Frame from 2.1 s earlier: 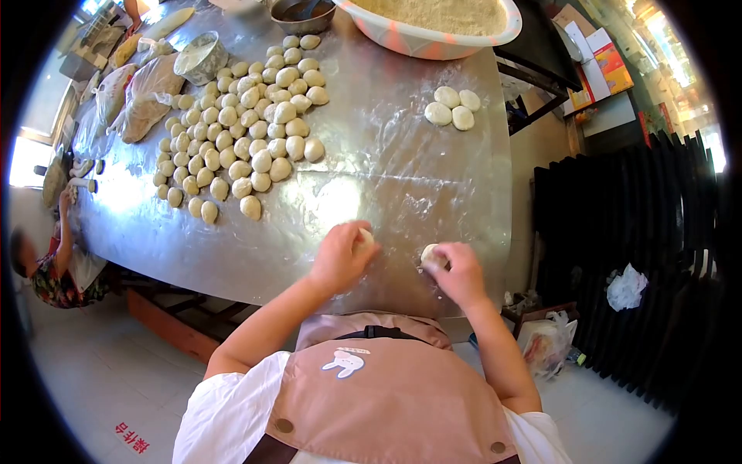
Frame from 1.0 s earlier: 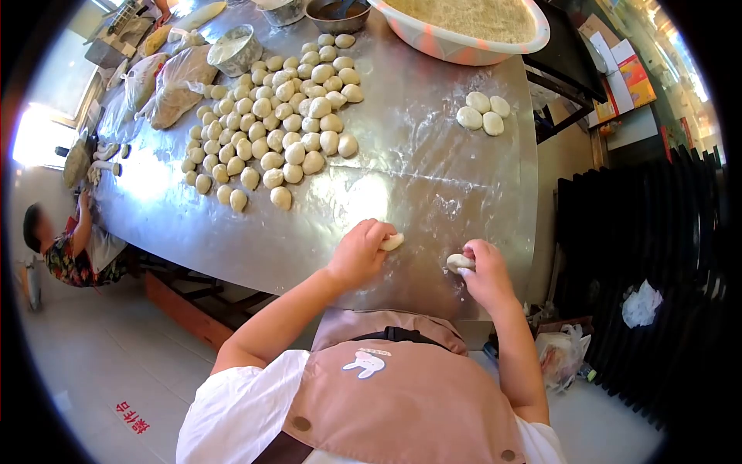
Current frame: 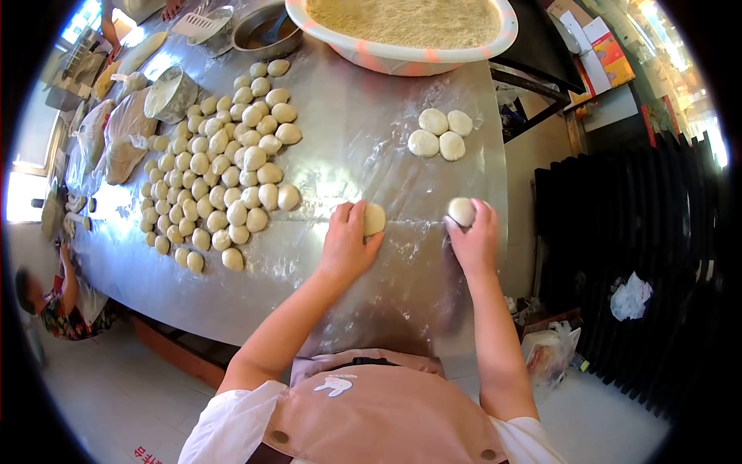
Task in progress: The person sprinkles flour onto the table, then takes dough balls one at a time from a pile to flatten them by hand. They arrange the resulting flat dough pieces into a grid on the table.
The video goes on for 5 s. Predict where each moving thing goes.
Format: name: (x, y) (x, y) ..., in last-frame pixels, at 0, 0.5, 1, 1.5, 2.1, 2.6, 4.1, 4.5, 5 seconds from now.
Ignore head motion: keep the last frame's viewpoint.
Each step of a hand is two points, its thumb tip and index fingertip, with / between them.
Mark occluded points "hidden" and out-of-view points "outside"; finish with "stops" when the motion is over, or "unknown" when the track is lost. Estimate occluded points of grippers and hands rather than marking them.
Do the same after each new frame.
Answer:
pale dough piece: (371, 218) (410, 165) stops
pale dough piece: (461, 211) (437, 167) stops
pale dough piece: (232, 260) (232, 260) (232, 260) (232, 260) (232, 260) (231, 258) hidden hidden (313, 288)
pale dough piece: (289, 197) (289, 197) (289, 197) (289, 197) (289, 197) (290, 199) hidden (364, 291) (363, 301)
left hand: (379, 234)/(361, 202) (413, 181)/(403, 144) (400, 182)/(385, 154) (398, 196)/(384, 169) (265, 261)/(237, 242) (238, 256)/(212, 246) (328, 256)/(309, 226) (316, 272)/(315, 246) (310, 300)/(310, 287)
right hand: (448, 220)/(472, 200) (430, 187)/(448, 162) (448, 149)/(463, 128) (436, 136)/(449, 116) (402, 136)/(408, 106) (281, 209)/(288, 184) (357, 251)/(379, 228) (363, 274)/(375, 247) (367, 306)/(366, 287)

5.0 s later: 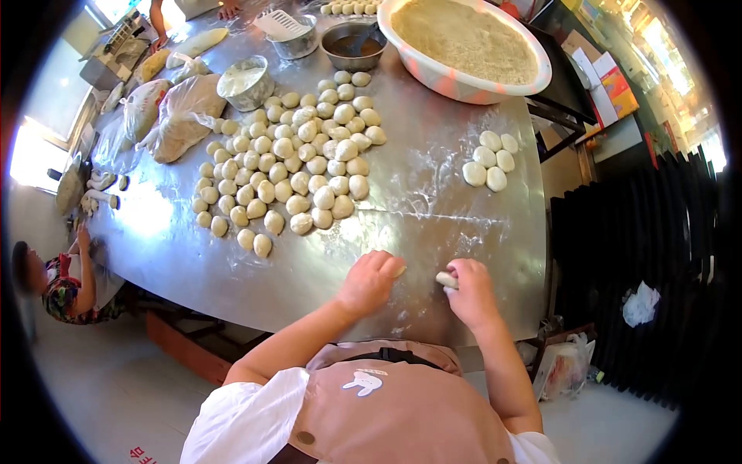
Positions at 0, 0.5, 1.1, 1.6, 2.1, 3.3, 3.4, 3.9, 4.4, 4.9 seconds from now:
pale dough piece: (398, 270) hidden hidden (399, 282) (402, 287) (469, 140) stops
pale dough piece: (446, 280) (438, 271) (437, 271) (443, 273) (432, 279) (521, 162) stops
pale dough piece: (358, 187) (358, 187) (358, 187) (358, 187) (358, 187) (358, 187) (358, 187) (358, 187) (358, 187) (370, 196)
left hand: (396, 281)/(400, 266) (417, 246)/(397, 220) (406, 258)/(400, 234) (402, 298)/(402, 268) (403, 295)/(404, 274) (470, 140)/(461, 130) (466, 139)/(455, 131) (463, 133)/(455, 137) (452, 139)/(448, 138) (337, 216)/(314, 188)
right hand: (448, 285)/(451, 266) (440, 234)/(456, 220) (435, 258)/(444, 235) (443, 293)/(451, 272) (432, 284)/(442, 266) (520, 164)/(526, 159) (523, 165)/(528, 159) (486, 139)/(487, 125) (465, 152)/(470, 131) (374, 190)/(358, 166)

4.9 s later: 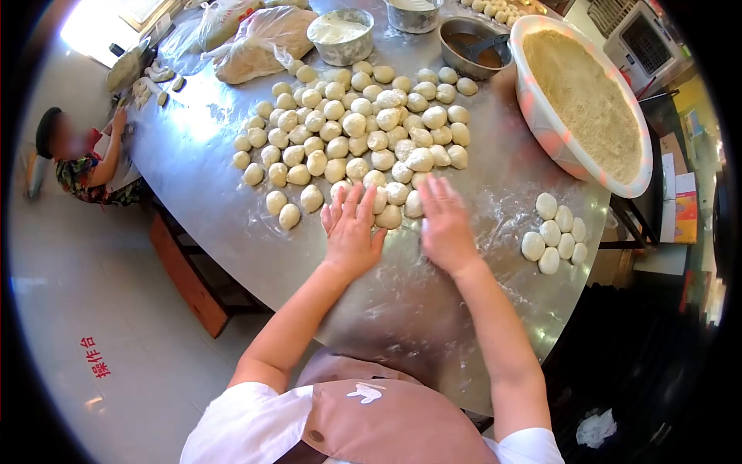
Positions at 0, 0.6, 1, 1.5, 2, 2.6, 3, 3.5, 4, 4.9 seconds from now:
pale dough piece: (368, 192) (359, 187) (400, 290) (418, 293) (414, 302) (408, 313) (407, 316) (406, 318) (413, 316) (447, 275)
pale dough piece: (424, 221) (433, 242) (471, 334) (465, 340) (468, 342) (471, 346) (462, 339) (461, 337) (460, 344) (489, 344)
left hand: (380, 227)/(370, 188) (371, 197)/(364, 185) (411, 297)/(411, 293) (427, 305)/(428, 282) (440, 288)/(440, 251) (401, 325)/(411, 315) (448, 301)/(447, 267) (446, 300)/(453, 268) (405, 332)/(418, 309) (447, 294)/(455, 257)
right hand: (430, 218)/(426, 187) (424, 239)/(432, 235) (466, 324)/(473, 326) (478, 322)/(489, 314) (477, 303)/(501, 295) (460, 355)/(470, 346) (486, 307)/(507, 305) (480, 307)/(499, 298) (461, 350)/(477, 344) (477, 347)/(496, 344)

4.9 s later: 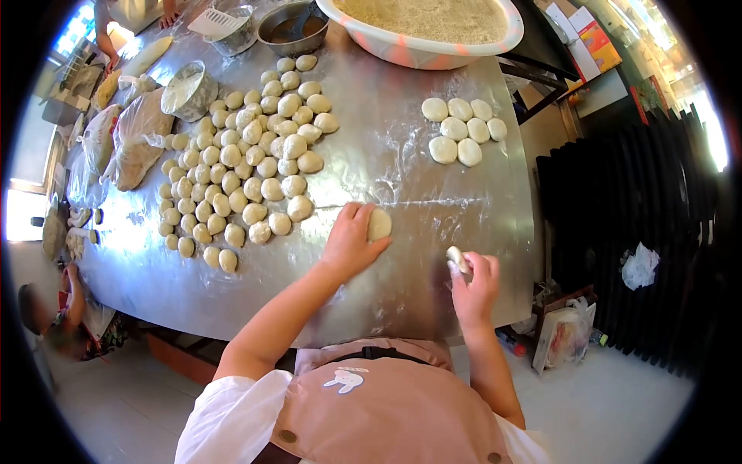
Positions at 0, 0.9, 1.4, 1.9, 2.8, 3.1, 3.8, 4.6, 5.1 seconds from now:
pale dough piece: (377, 224) (428, 129) stops
pale dough piece: (457, 259) (448, 247) (446, 244) (445, 241) (402, 110) (409, 111) stops
pale dough piece: (294, 146) (294, 146) (294, 146) (294, 146) (294, 146) (294, 146) (294, 146) (274, 166) (322, 259)
pale dough piece: (310, 162) (310, 162) (310, 162) (310, 162) (310, 162) (310, 162) (310, 162) (305, 162) (365, 205)
left hand: (388, 239)/(373, 204) (425, 136)/(414, 123) (421, 127)/(412, 124) (417, 150)/(404, 142) (406, 112)/(395, 101) (409, 113)/(399, 102) (408, 132)/(400, 99) (281, 161)/(266, 155) (315, 240)/(324, 246)
right hand: (450, 268)/(464, 254) (440, 265)/(460, 231) (444, 263)/(456, 229) (456, 252)/(465, 234) (475, 247)/(480, 240) (473, 245)/(479, 240) (471, 245)/(477, 240) (314, 176)/(303, 150) (363, 197)/(360, 194)

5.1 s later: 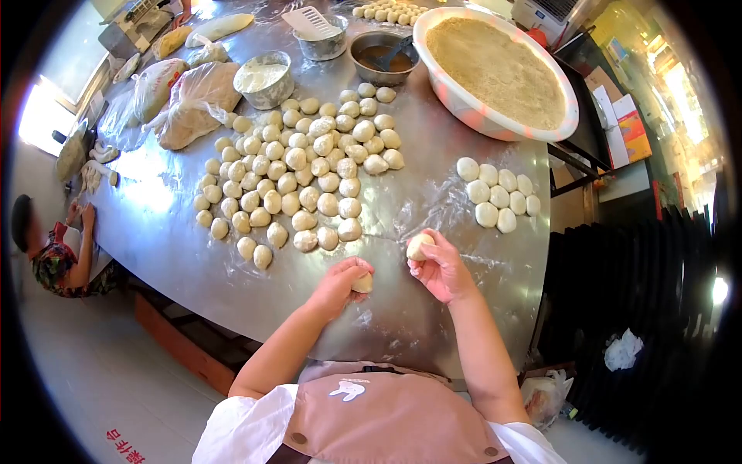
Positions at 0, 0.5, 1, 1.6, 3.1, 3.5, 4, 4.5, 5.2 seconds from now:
pale dough piece: (362, 282) hidden hidden hidden (386, 311) (394, 313) (408, 279) (457, 183) (456, 184)
pale dough piece: (420, 246) (435, 306) (440, 311) hidden (432, 320) (436, 327) (449, 297) (469, 258) (464, 207)
left hand: (363, 264)/(369, 271) (396, 299)/(390, 296) (405, 271)/(388, 248) (408, 285)/(402, 260) (396, 287)/(389, 266) (394, 327)/(394, 306) (416, 292)/(403, 261) (459, 198)/(450, 168) (451, 191)/(446, 174)
right hand: (424, 239)/(418, 236) (434, 304)/(440, 306) (446, 276)/(460, 267) (442, 281)/(462, 267) (431, 301)/(441, 281) (439, 335)/(443, 318) (436, 307)/(465, 286) (460, 270)/(482, 251) (459, 223)/(472, 211)

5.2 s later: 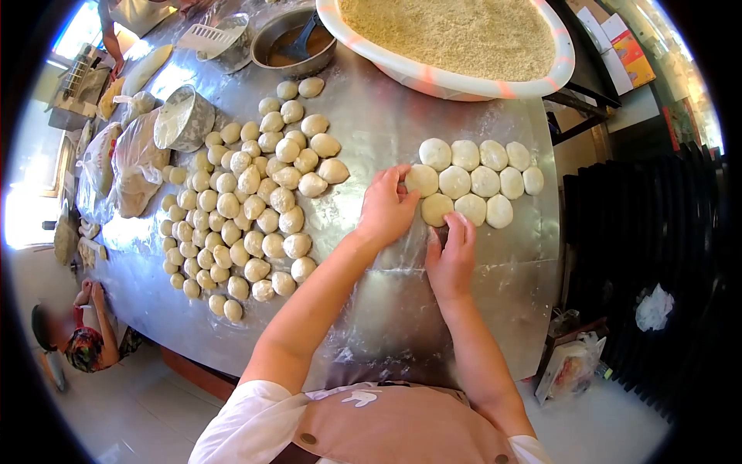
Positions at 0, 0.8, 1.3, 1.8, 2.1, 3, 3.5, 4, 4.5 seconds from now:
pale dough piece: (312, 184) (313, 219) (314, 243) (345, 332) hidden hidden (380, 346) (383, 357) hidden
pale dough piece: (334, 172) (334, 172) (337, 168) (420, 324) (428, 341) (430, 350) (431, 355) (436, 345) hidden
left hand: (416, 193)/(406, 169) (314, 205)/(313, 172) (326, 245)/(315, 232) (333, 313)/(352, 324) (387, 337)/(381, 334) (402, 314)/(386, 282) (368, 356)/(383, 341) (396, 336)/(381, 312) (407, 324)/(389, 290)
right hand: (434, 232)/(447, 215) (355, 210)/(345, 179) (336, 188)/(338, 171) (412, 317)/(416, 312) (425, 340)/(433, 339) (428, 310)/(453, 287) (433, 364)/(440, 348) (443, 328)/(456, 315) (431, 306)/(453, 282)

